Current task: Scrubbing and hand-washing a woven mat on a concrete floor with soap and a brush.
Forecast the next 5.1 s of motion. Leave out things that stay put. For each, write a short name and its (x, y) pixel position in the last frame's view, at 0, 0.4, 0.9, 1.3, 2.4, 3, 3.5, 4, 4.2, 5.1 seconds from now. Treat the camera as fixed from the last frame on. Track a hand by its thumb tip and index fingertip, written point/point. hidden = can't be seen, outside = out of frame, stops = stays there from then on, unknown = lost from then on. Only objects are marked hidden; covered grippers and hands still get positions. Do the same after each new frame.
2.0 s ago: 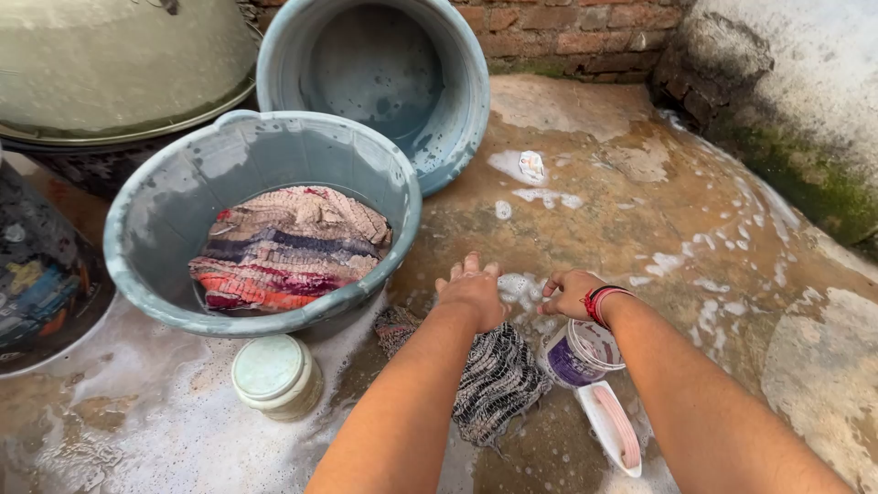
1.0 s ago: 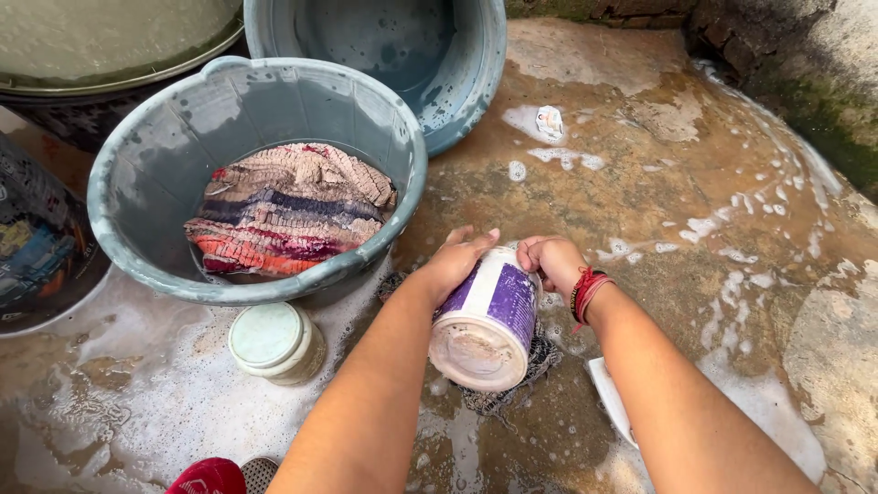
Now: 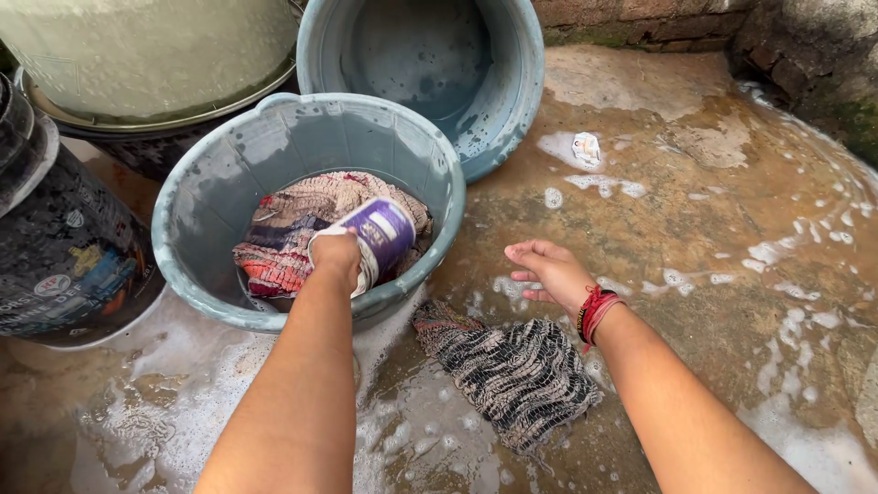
purple and white plastic tub: (370, 240) (372, 263) (377, 264) (376, 268) (424, 259) (571, 370) (606, 319) (617, 303) (620, 305) (593, 337)
left hand: (353, 229)/(347, 239) (352, 273)/(347, 282) (349, 284)/(342, 287) (346, 288)/(340, 289) (465, 230)/(425, 212) (613, 293)/(593, 306) (530, 326)/(540, 320) (536, 299)/(552, 327) (545, 309)/(546, 317) (538, 300)/(552, 272)
right hand: (513, 248)/(510, 251) (503, 273)/(500, 274) (498, 276)/(494, 276) (497, 275)/(494, 275) (530, 268)/(525, 268) (608, 300)/(602, 300) (628, 292)/(619, 270) (644, 278)/(634, 256) (637, 283)/(627, 258) (634, 301)/(620, 275)

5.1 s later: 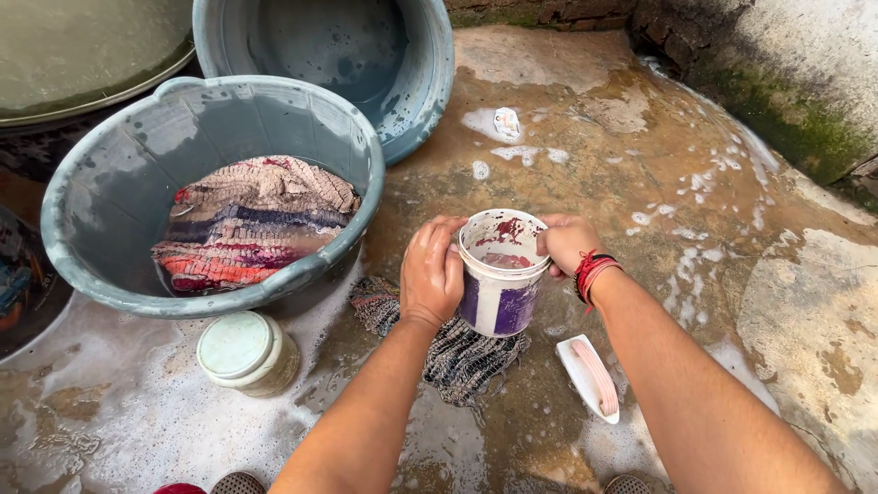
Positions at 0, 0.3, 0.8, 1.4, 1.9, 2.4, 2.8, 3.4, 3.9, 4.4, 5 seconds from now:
purple and white plastic tub: (499, 274) (454, 335) (461, 378) (465, 361) (476, 299) (558, 260) (554, 253) stops
black and white woven mat: (460, 354) (460, 354) (460, 354) (460, 354) (460, 354) (464, 347) (455, 384) (450, 328) (462, 361) (457, 340) (454, 378)
left hand: (451, 249)/(461, 221) (471, 276)/(456, 289) (505, 307)/(492, 321) (508, 287)/(485, 312) (477, 267)/(459, 245) (445, 354)/(435, 329) (437, 376)/(434, 369) (451, 307)/(410, 295) (449, 368)/(444, 354) (446, 323)/(436, 346) (441, 344)/(446, 365)
right hand: (544, 244)/(532, 223) (496, 286)/(483, 284) (472, 307)/(457, 312) (479, 309)/(466, 319) (522, 304)/(514, 295) (597, 273)/(605, 276) (455, 372)/(479, 358) (458, 350)/(467, 337) (473, 362)/(475, 366) (463, 353)/(470, 348) (465, 363)/(466, 371)

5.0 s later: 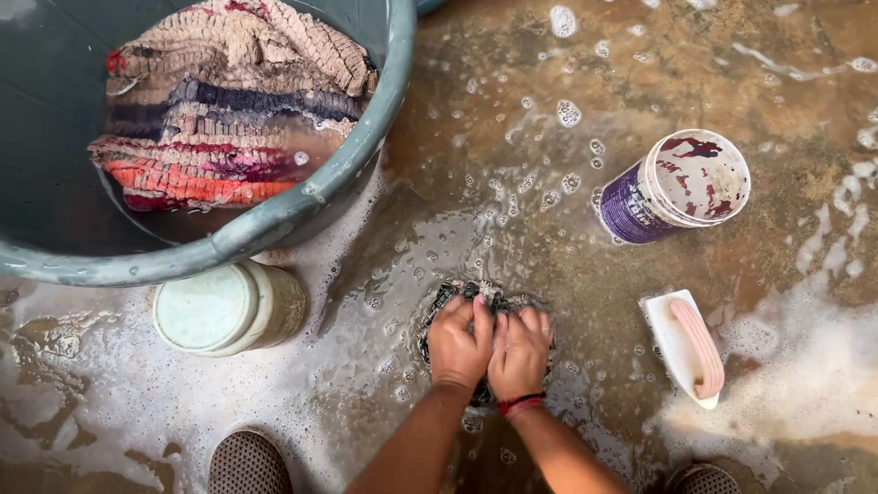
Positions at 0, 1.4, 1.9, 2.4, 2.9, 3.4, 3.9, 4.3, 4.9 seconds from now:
black and white woven mat: (486, 329) (486, 312) (493, 315) (492, 309) (491, 264) (496, 285) (493, 298) (487, 326) (485, 336)
left hand: (471, 293)/(476, 315) (472, 291)/(462, 266) (476, 266)/(472, 255) (475, 254)/(463, 243) (460, 197)/(468, 209) (490, 248)/(479, 232) (483, 292)/(473, 284) (469, 293)/(474, 290) (472, 315)/(471, 306)
right hand: (500, 318)/(500, 322) (492, 287)/(501, 287) (484, 262)/(493, 272) (495, 264)/(523, 244) (513, 227)/(514, 231) (506, 250)/(513, 243) (492, 302)/(498, 290) (493, 322)/(498, 317) (493, 312)/(495, 317)

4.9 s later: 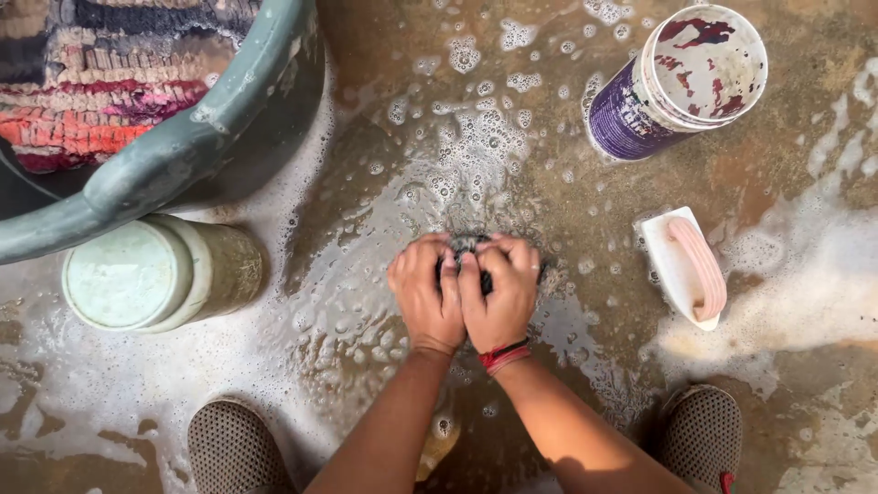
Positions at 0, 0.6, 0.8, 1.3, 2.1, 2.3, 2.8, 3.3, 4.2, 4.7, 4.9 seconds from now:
black and white woven mat: (469, 268) (462, 244) (473, 240) (470, 232) (479, 219) (456, 239) (463, 234) (477, 237) (464, 246) (459, 243) (466, 239)
left hand: (455, 245)/(455, 236) (462, 245)/(459, 235) (473, 169)/(457, 152) (466, 192)/(450, 182) (460, 178)/(455, 166) (423, 221)/(435, 238) (436, 230)/(438, 239) (455, 201)/(432, 174) (457, 221)/(443, 196) (444, 231)/(429, 242) (451, 173)/(413, 145)
right hand: (478, 241)/(482, 246) (477, 239)/(478, 240) (492, 165)/(511, 155) (482, 200)/(493, 204) (489, 181)/(503, 168) (459, 238)/(477, 249) (461, 231)/(469, 236) (469, 180)/(490, 184) (474, 215)/(468, 188) (464, 243)/(468, 214) (472, 170)/(481, 147)

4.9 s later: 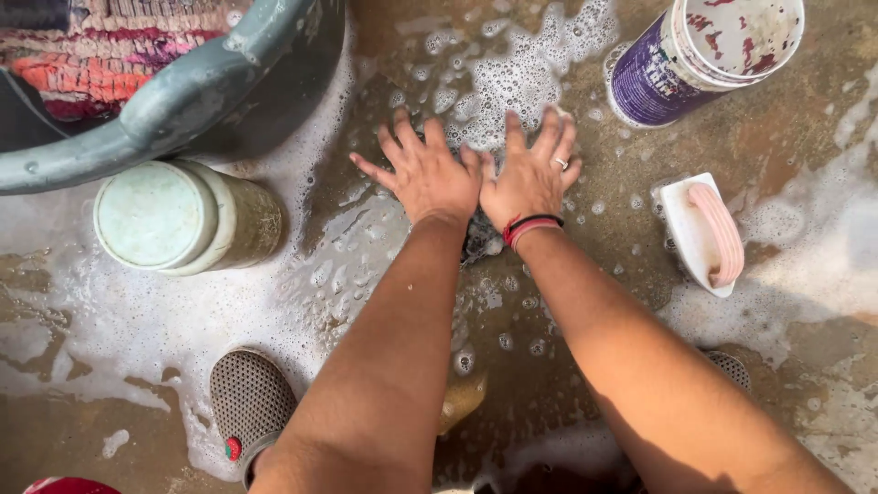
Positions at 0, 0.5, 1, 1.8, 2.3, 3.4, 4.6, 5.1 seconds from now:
black and white woven mat: (479, 220) (480, 226) (484, 240) (486, 208) (482, 216) (494, 225) (496, 228) (488, 241)
left hand: (465, 152)/(428, 123) (460, 184)/(446, 184) (479, 241)/(473, 225) (475, 160)/(462, 150) (473, 187)/(461, 175) (476, 218)/(469, 196) (491, 212)/(477, 195) (491, 245)/(484, 214)
right hand: (487, 149)/(496, 126) (480, 204)/(502, 176) (498, 226)/(506, 222) (489, 149)/(513, 154) (496, 192)/(501, 179) (507, 218)/(522, 213) (515, 208)/(539, 193) (498, 229)/(508, 208)

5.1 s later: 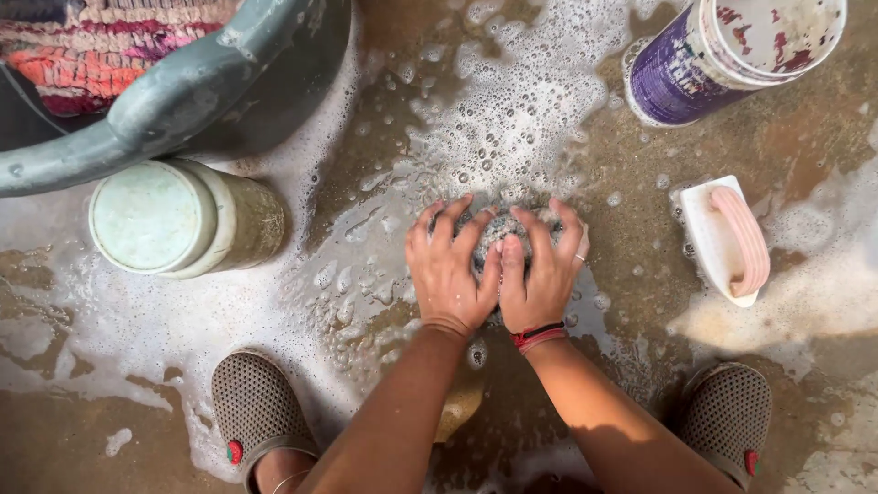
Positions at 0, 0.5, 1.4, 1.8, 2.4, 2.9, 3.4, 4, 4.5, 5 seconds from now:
black and white woven mat: (497, 244) (496, 253) (502, 251) (500, 216) (501, 255) (498, 266) (504, 270) (504, 232) (501, 254) (506, 246)
left hand: (500, 249)/(492, 216) (486, 251)/(477, 208) (491, 207)/(471, 211) (468, 161)/(455, 134) (487, 276)/(493, 240) (485, 231)/(473, 208) (499, 207)/(474, 218) (484, 196)/(467, 182) (515, 255)/(504, 216) (511, 196)/(490, 179)
right hand: (507, 232)/(517, 210) (505, 221)/(522, 203) (516, 189)/(523, 200) (546, 157)/(545, 156) (504, 270)/(513, 234) (513, 208)/(528, 201) (516, 191)/(530, 199) (520, 185)/(543, 167) (516, 252)/(514, 212) (523, 189)/(535, 189)

